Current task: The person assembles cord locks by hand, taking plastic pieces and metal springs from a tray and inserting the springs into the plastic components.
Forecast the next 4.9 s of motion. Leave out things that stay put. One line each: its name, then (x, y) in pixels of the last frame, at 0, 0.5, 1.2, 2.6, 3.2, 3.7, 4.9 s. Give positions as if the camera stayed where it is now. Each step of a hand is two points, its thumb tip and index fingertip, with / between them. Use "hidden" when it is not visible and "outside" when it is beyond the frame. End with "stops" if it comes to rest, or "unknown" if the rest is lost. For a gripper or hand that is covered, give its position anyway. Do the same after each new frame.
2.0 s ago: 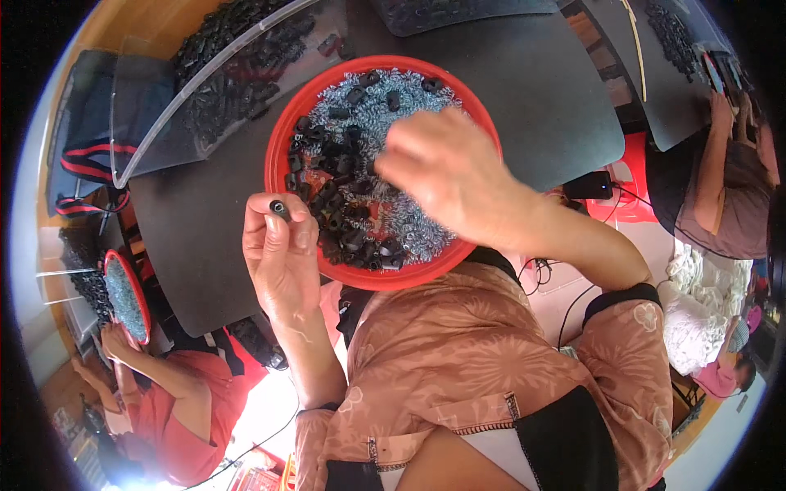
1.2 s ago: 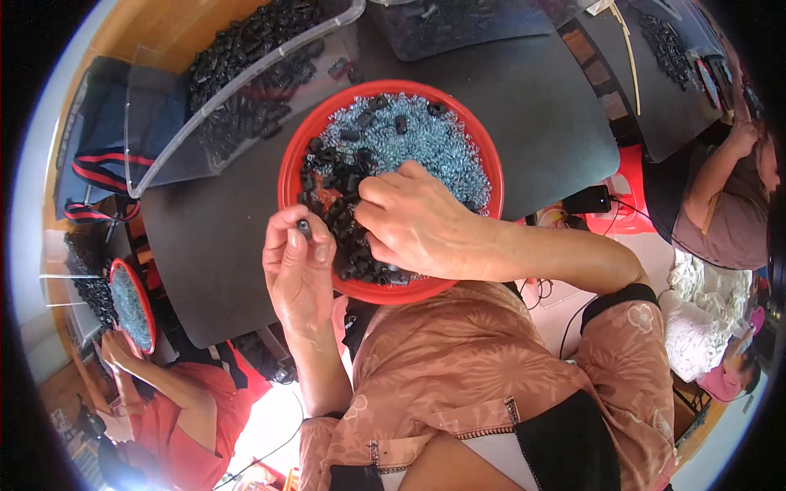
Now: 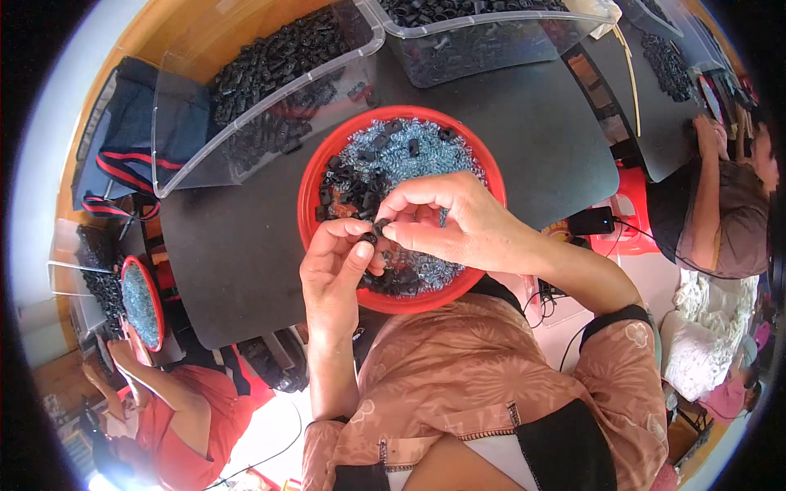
black cord lock body: (368, 239) (371, 241) (365, 235) (383, 241) (412, 268) hidden hidden
black cord lock plunger: (382, 226) hidden hidden (389, 233) (415, 266) hidden hidden
left hand: (367, 242)/(362, 228) (372, 241)/(366, 232) (361, 236)/(362, 221) (382, 251)/(371, 240) (407, 276)/(405, 265) (356, 134)/(369, 120) (365, 172)/(364, 155)
right hand: (392, 238)/(392, 225) (392, 257)/(355, 227) (394, 254)/(368, 227) (401, 242)/(401, 235) (421, 281)/(428, 278) (455, 195)/(458, 188) (404, 247)/(410, 236)

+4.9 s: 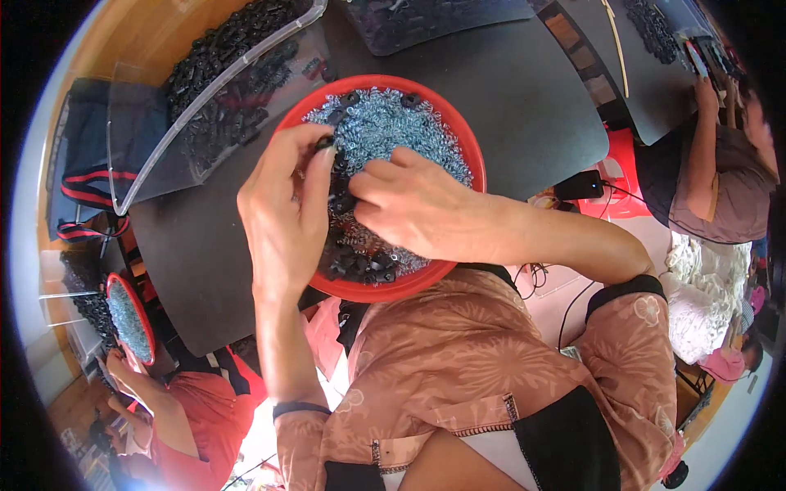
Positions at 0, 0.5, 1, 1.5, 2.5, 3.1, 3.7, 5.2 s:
black cord lock body: (324, 144) (338, 179) (352, 212) (340, 205) hidden hidden hidden (361, 244)
left hand: (322, 155)/(320, 136) (355, 215)/(354, 205) (338, 212)/(346, 204) (343, 215)/(341, 200) (356, 215)/(357, 209) (354, 217)/(352, 209) (341, 205)/(365, 221) (358, 250)/(347, 224)
right hand: (376, 231)/(382, 218) (376, 224)/(367, 208) (377, 204)/(383, 194) (377, 202)/(381, 192) (394, 219)/(402, 204) (378, 211)/(391, 201) (397, 208)/(383, 177) (387, 278)/(370, 232)

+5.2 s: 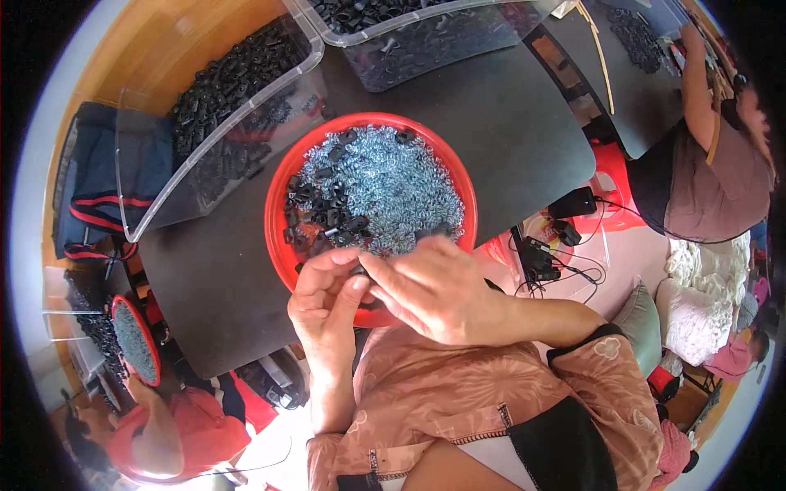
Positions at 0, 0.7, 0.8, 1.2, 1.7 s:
black cord lock body: (362, 271) (290, 362) (291, 365) (301, 353) (316, 342)
small metal spring: hidden (290, 362) (291, 365) (301, 353) (318, 341)
left hand: (359, 276)/(348, 252) (289, 370)/(281, 357) (291, 371)/(283, 358) (298, 360)/(296, 346) (307, 349)/(316, 335)
right hand: (387, 302)/(370, 260) (373, 273)/(360, 267) (376, 250)/(362, 244) (352, 244)/(346, 233) (368, 273)/(369, 255)

